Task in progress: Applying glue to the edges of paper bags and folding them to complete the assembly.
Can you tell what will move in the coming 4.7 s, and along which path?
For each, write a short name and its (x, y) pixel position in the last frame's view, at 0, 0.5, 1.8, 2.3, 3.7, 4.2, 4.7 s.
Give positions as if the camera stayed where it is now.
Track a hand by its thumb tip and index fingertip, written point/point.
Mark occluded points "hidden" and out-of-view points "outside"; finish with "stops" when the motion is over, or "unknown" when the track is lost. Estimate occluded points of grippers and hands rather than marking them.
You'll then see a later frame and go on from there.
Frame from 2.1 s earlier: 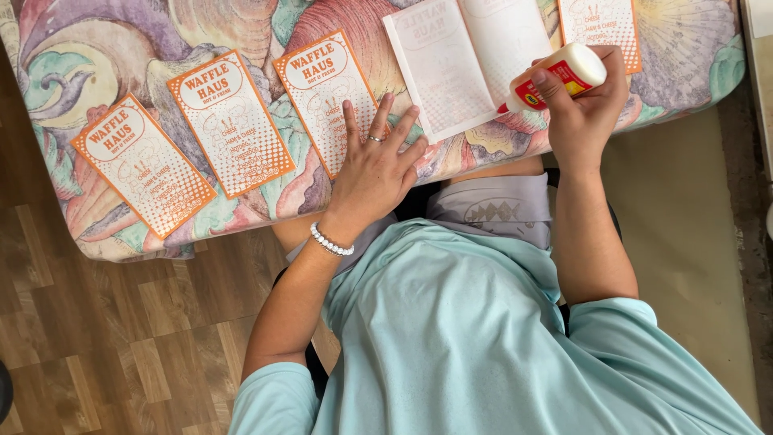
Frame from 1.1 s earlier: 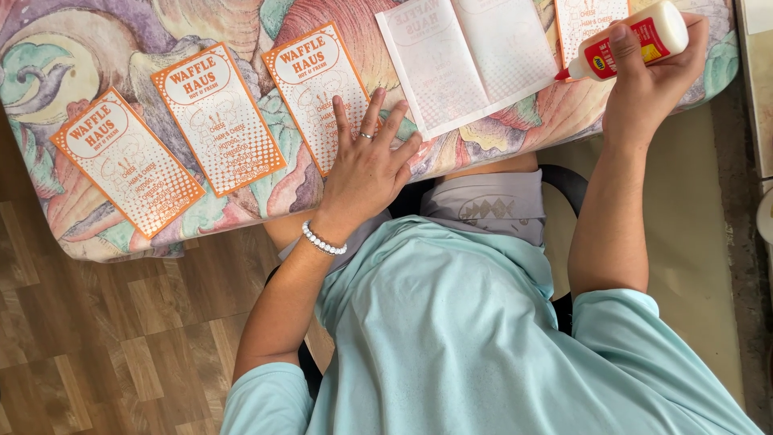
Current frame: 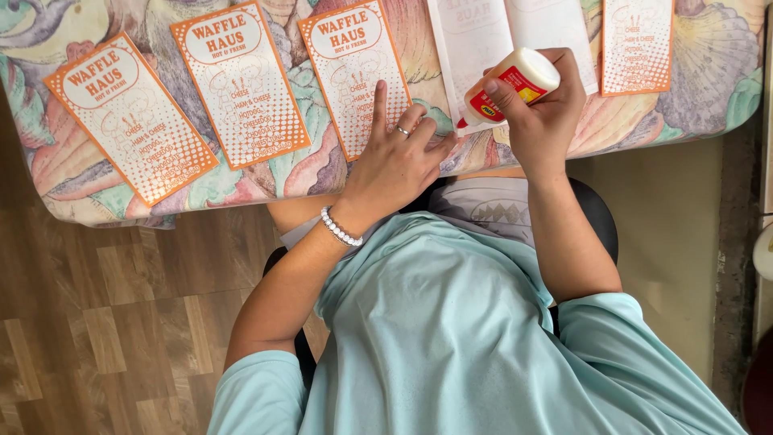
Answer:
white glue bottle with red tip: (510, 88) (489, 47) hidden outside outside stops
orange and white Waffle Haus paper bag: (510, 42) (510, 42) (510, 42) (507, 51) (485, 142) (553, 137) (531, 161)
left hand: (440, 162)/(458, 136) (445, 159)/(453, 137) (444, 152)/(447, 143) (497, 21)/outside (410, 72)/(457, 62) (558, 122)/(556, 106) (536, 115)/(531, 100)
right hand: (484, 78)/(518, 69) (468, 39)/(505, 32) unknown

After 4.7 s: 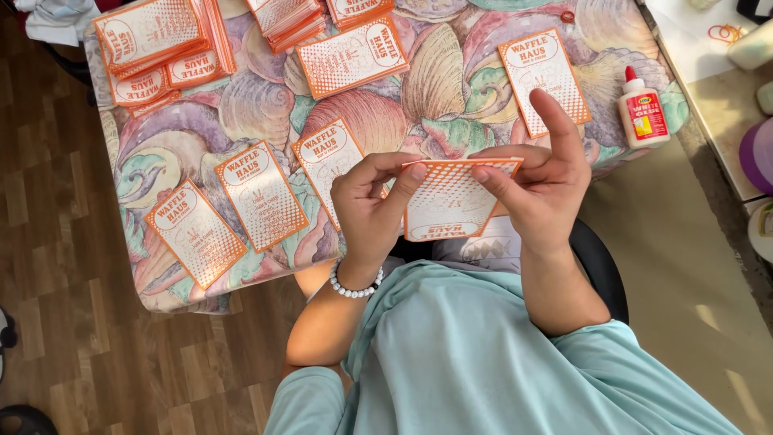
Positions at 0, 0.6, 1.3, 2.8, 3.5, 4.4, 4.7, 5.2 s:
orange and white Waffle Haus paper bag: (453, 198) (452, 211) (444, 222) (438, 181) (457, 171) (450, 182) (446, 174) (442, 192)
left hand: (420, 166)/(415, 158) (406, 189)/(402, 187) (395, 200)/(390, 196) (400, 159)/(397, 156) (383, 155)/(379, 157) (375, 172)/(369, 173) (394, 177)/(392, 175) (385, 168)/(384, 170)
right hand: (477, 173)/(545, 94) (479, 174)/(549, 89) (478, 176)/(548, 85) (452, 182)/(475, 94) (501, 143)/(537, 89) (511, 142)/(584, 73) (470, 176)/(501, 116) (453, 164)/(461, 161)

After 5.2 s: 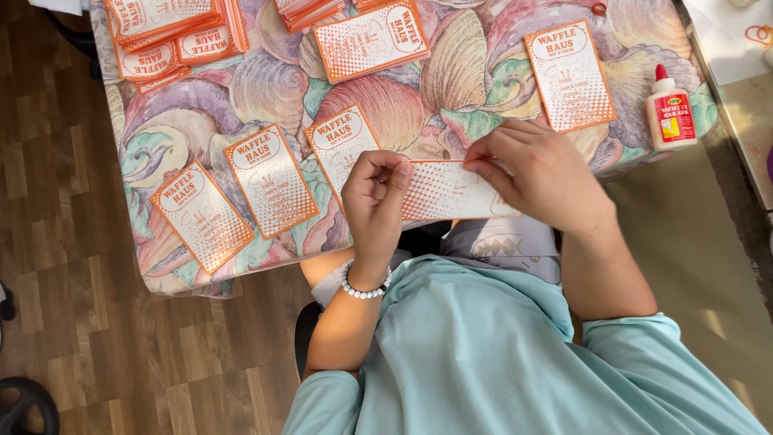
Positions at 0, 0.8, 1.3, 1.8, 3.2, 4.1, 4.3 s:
orange and white Waffle Haus paper bag: (459, 190) (463, 171) (462, 190) (469, 183) (485, 179) (444, 171) (449, 159)
left hand: (402, 162)/(400, 164) (382, 156)/(379, 158) (373, 171)/(369, 174) (380, 174)/(374, 165) (416, 172)/(396, 157) (384, 151)/(355, 112) (417, 154)/(392, 111)
right hand: (472, 162)/(481, 159) (524, 159)/(558, 106) (529, 157)/(575, 96) (541, 145)/(599, 78) (542, 139)/(594, 81) (564, 126)/(615, 53) (493, 156)/(513, 94)

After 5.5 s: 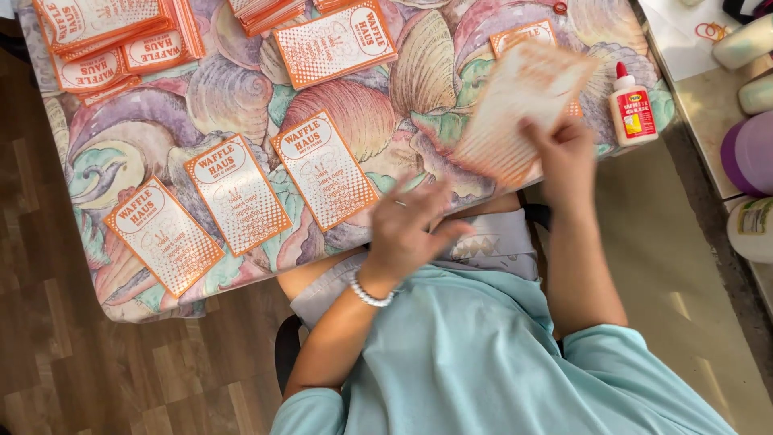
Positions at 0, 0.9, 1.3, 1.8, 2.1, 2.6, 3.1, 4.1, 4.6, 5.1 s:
white glue bottle with red tip: (632, 110) (632, 110) (632, 110) (632, 110) (627, 94) (641, 103) (664, 116) (474, 151) (448, 125) (374, 178)
orange and white Waffle Haus paper bag: (522, 111) (535, 77) stops
orange and white Waffle Haus paper bag: (325, 170) (325, 170) (325, 170) (325, 170) (325, 170) (343, 149) (436, 120) (422, 137) (410, 126) (410, 126)
left hand: (467, 223)/(448, 183) (358, 207)/(324, 175) (345, 186)/(290, 149) (335, 170)/(273, 134) (356, 178)/(322, 152) (363, 187)/(358, 170) (455, 151)/(433, 127) (386, 179)/(388, 173) (367, 204)/(376, 186) (377, 215)/(384, 195)
right hand: (527, 120)/(537, 128) (524, 114)/(532, 108) (551, 100)/(547, 99) (581, 63)/(576, 77) (612, 75)/(628, 71) (620, 117)/(650, 103) (678, 116)/(666, 117) (471, 144)/(512, 119) (455, 121)/(484, 98) (410, 174)/(429, 142)

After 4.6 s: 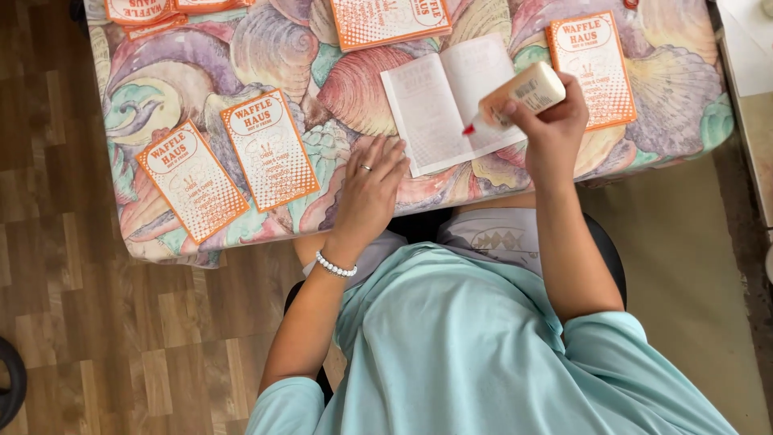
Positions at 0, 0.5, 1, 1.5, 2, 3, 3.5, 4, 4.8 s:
white glue bottle with red tip: (519, 99) (446, 145) (445, 150) (453, 150) (472, 142) (558, 113) (584, 106) (450, 135) (409, 113)
left hand: (397, 180)/(409, 163) (406, 193)/(416, 173) (408, 195)/(420, 178) (408, 195)/(418, 181) (405, 194)/(415, 182) (403, 194)/(414, 181) (404, 192)/(412, 182) stops
right hand: (502, 107)/(537, 86) (447, 155)/(473, 124) (445, 158)/(472, 130) (454, 155)/(483, 131) (472, 145)/(504, 128) (560, 111)/(595, 103) (590, 103)/(624, 97) (454, 142)/(488, 113) (416, 118)/(445, 93)

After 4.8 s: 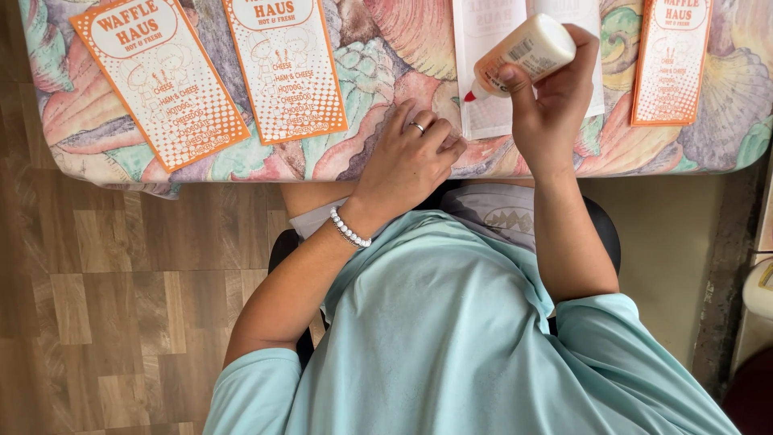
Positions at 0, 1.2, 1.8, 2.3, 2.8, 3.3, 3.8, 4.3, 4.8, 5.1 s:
white glue bottle with red tip: (523, 57) outside (751, 128) (732, 119) (772, 126) stops
orange and white Waffle Haus paper bag: (528, 48) (528, 48) (519, 67) (480, 66) (485, 112) (525, 122) (560, 161) (552, 164) (555, 168) (552, 163)
left hand: (449, 154)/(455, 146) (452, 146)/(453, 150) (503, 26)/outside (439, 31)/outside (403, 28)/(445, 13) (555, 109)/(566, 59) (559, 120)/(550, 93) (527, 126)/(522, 116) (499, 140)/(494, 129) (599, 172)/(576, 38)
right hand: (505, 64)/(550, 40) outside (749, 131)/(766, 139) (741, 119)/outside (738, 120)/(768, 101) (537, 128)/(639, 7) (590, 136)/(742, 33) (608, 144)/(757, 50) (624, 129)/outside (609, 126)/(762, 23)

